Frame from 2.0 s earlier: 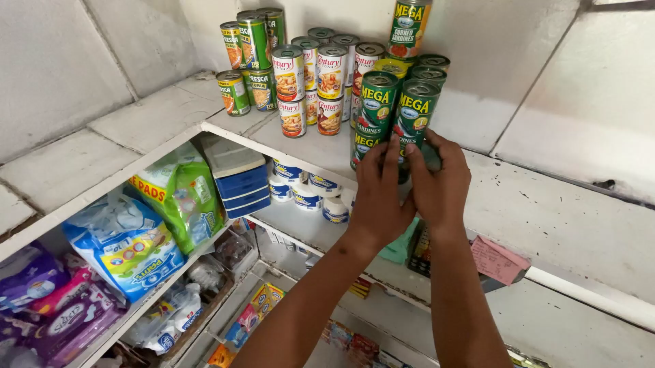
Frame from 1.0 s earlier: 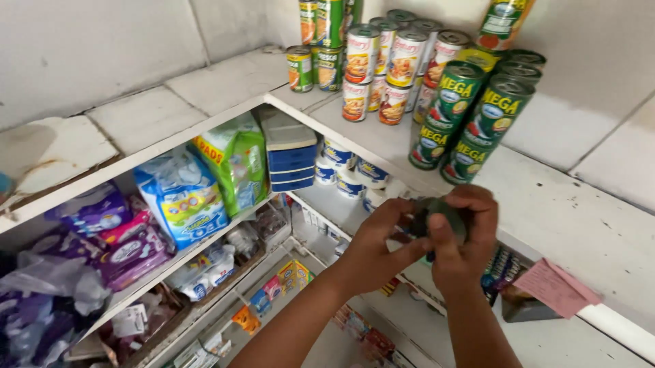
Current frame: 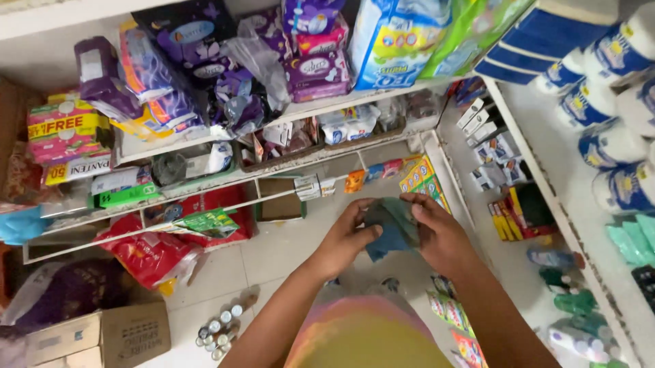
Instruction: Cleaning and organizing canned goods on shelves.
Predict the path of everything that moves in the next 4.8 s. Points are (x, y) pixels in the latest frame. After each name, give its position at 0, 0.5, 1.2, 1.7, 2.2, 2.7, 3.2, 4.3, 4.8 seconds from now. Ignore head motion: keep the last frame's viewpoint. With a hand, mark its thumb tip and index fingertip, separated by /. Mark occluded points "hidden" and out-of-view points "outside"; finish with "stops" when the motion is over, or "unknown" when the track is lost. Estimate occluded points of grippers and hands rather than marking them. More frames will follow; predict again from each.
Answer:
dark blue-green cleaning cloth: (390, 226) (343, 291) outside outside outside (262, 365) (269, 362) outside outside
green Mega sardines can: hidden (252, 322) (252, 322) (252, 322) (252, 322) (252, 322) (263, 324) outside outside
left hand: (378, 230)/(379, 204) (321, 299)/(320, 284) outside outside outside (252, 355)/(256, 347) (261, 327)/(262, 319) outside outside
right hand: (417, 208)/(406, 199) (361, 283)/(358, 262) outside outside outside (264, 364)/(272, 357) outside/(274, 361) outside outside

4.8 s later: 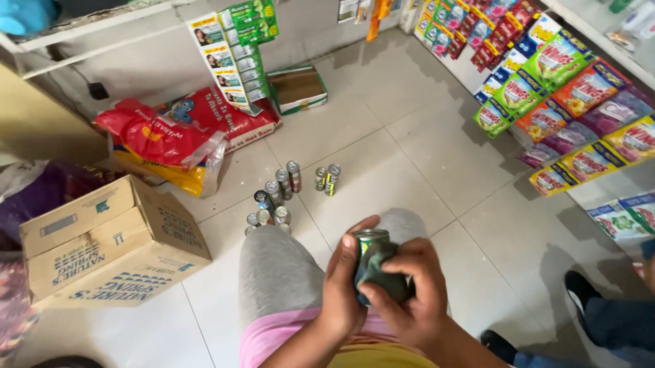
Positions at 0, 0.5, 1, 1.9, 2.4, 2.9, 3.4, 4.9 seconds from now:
dark blue-green cleaning cloth: (382, 273) (391, 264) (403, 272) (384, 295) (392, 280) (375, 246) (307, 181) (393, 214)
green Mega sardines can: (372, 260) (380, 285) (395, 300) (378, 281) (377, 274) (360, 231) (295, 167) (389, 245)
left hand: (343, 238)/(374, 222) (351, 250)/(380, 236) (368, 260)/(401, 250) (353, 258)/(384, 244) (380, 265)/(383, 236) (370, 238)/(370, 213) (295, 173)/(304, 159) (352, 210)/(383, 197)
right hand: (366, 287)/(393, 264) (378, 277)/(398, 251) (389, 283)/(402, 260) (379, 291)/(392, 279) (448, 248)/(441, 235) (454, 254)/(451, 259) (448, 272)/(445, 276) (392, 215)/(408, 181)

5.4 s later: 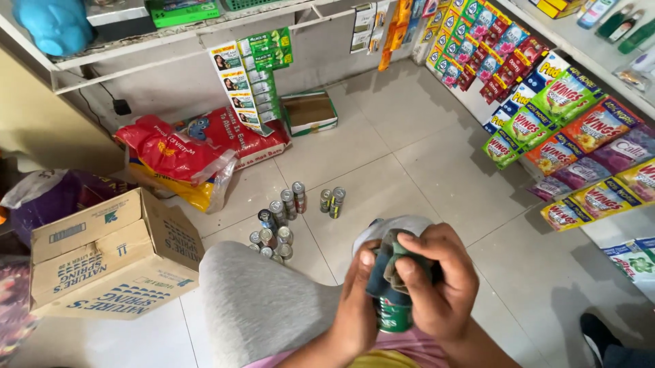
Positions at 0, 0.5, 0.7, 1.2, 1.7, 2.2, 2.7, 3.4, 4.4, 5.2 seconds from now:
dark blue-green cleaning cloth: (395, 266) (394, 273) (374, 313) (378, 313) (372, 312) (365, 306) (368, 297) (358, 315) (362, 291) (352, 308)
green Mega sardines can: (394, 298) (390, 305) (367, 276) (369, 278) (360, 278) (357, 275) (361, 270) (357, 274) (352, 271) (345, 265)
left hand: (359, 254)/(390, 246) (361, 256)/(390, 256) (335, 247)/(369, 244) (338, 253)/(373, 248) (350, 263)/(363, 247) (327, 254)/(356, 238) (338, 260)/(366, 244) (335, 254)/(348, 242) (324, 257)/(360, 248) (318, 259)/(332, 238)
right hand: (399, 268)/(403, 243) (399, 269)/(403, 251) (373, 318)/(378, 299) (386, 311)/(388, 290) (380, 312)/(386, 292) (371, 304)/(377, 284) (373, 298)/(380, 279) (359, 323)/(368, 305) (362, 294)/(368, 277) (352, 318)/(358, 304)

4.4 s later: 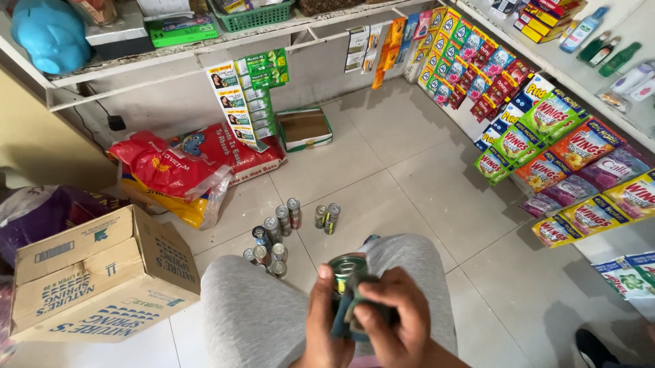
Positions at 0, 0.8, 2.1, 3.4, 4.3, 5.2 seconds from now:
dark blue-green cleaning cloth: (358, 306) (349, 323) (358, 308) (362, 293) (355, 321) (375, 291)
green Mega sardines can: (348, 286) (341, 279) (347, 282) (355, 292) (345, 283) (368, 320)
left hand: (320, 272)/(355, 262) (315, 273)/(328, 252) (323, 274)/(342, 255) (333, 278)/(359, 263) (322, 275)/(347, 271) (340, 289)/(366, 279)
right hand: (359, 308)/(364, 291) (348, 334)/(355, 319) (363, 309)/(364, 291) (363, 294)/(370, 277) (352, 324)/(358, 307) (381, 285)/(384, 269)

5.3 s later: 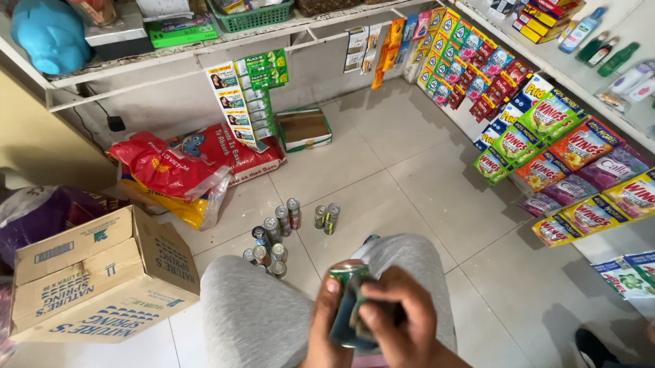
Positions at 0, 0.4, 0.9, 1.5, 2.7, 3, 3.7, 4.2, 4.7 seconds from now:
dark blue-green cleaning cloth: (357, 313) (383, 280) (359, 314) (353, 324) (344, 320) (358, 299) (346, 307) (355, 289) (360, 292)
green Mega sardines can: (351, 292) (376, 313) (353, 293) (349, 294) (344, 285) (352, 295) (345, 282) (355, 317) (352, 311)
left hand: (327, 283)/(354, 267) (348, 282)/(371, 262) (328, 279)/(355, 273) (329, 280)/(343, 261) (311, 270)/(343, 265) (335, 282)/(356, 272) (320, 274)/(346, 266) (332, 291)/(349, 270) (323, 280)/(352, 269)
right hand: (369, 306)/(373, 292) (388, 274)/(391, 260) (364, 312)/(370, 297) (357, 325)/(364, 311) (346, 322)/(353, 310) (361, 295)/(368, 284) (350, 315)/(360, 304) (366, 288)/(379, 279) (369, 291)/(378, 283)

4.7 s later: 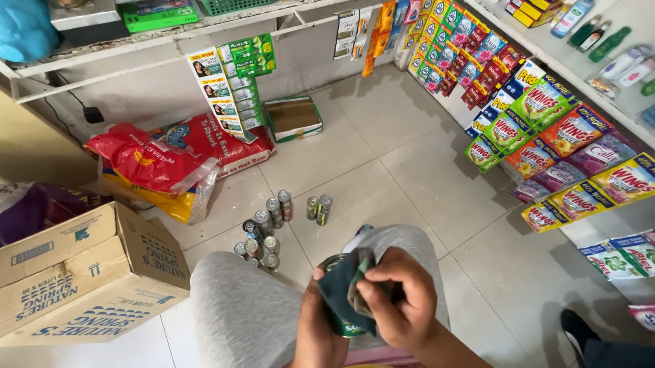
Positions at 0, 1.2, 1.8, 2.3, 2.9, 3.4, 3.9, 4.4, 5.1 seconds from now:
dark blue-green cleaning cloth: (352, 287) (352, 290) (361, 288) (344, 320) (333, 321) (347, 306) (358, 283) (371, 291) (446, 271)
green Mega sardines can: (345, 305) (350, 305) (353, 310) (335, 282) (330, 285) (342, 285) (361, 312) (363, 296) (419, 297)
left hand: (314, 274)/(344, 261) (318, 275)/(344, 261) (324, 276)/(348, 260) (322, 276)/(327, 260) (302, 271)/(325, 260) (333, 286)/(345, 262) (337, 288)/(350, 263) (333, 271)/(362, 261) (402, 261)/(431, 265)
right hand: (361, 286)/(371, 278) (360, 294)/(370, 284) (372, 290)/(381, 282) (342, 332)/(354, 324) (336, 333)/(350, 328) (352, 311)/(364, 307) (366, 289)/(377, 282) (379, 293)/(388, 287) (461, 272)/(478, 269)

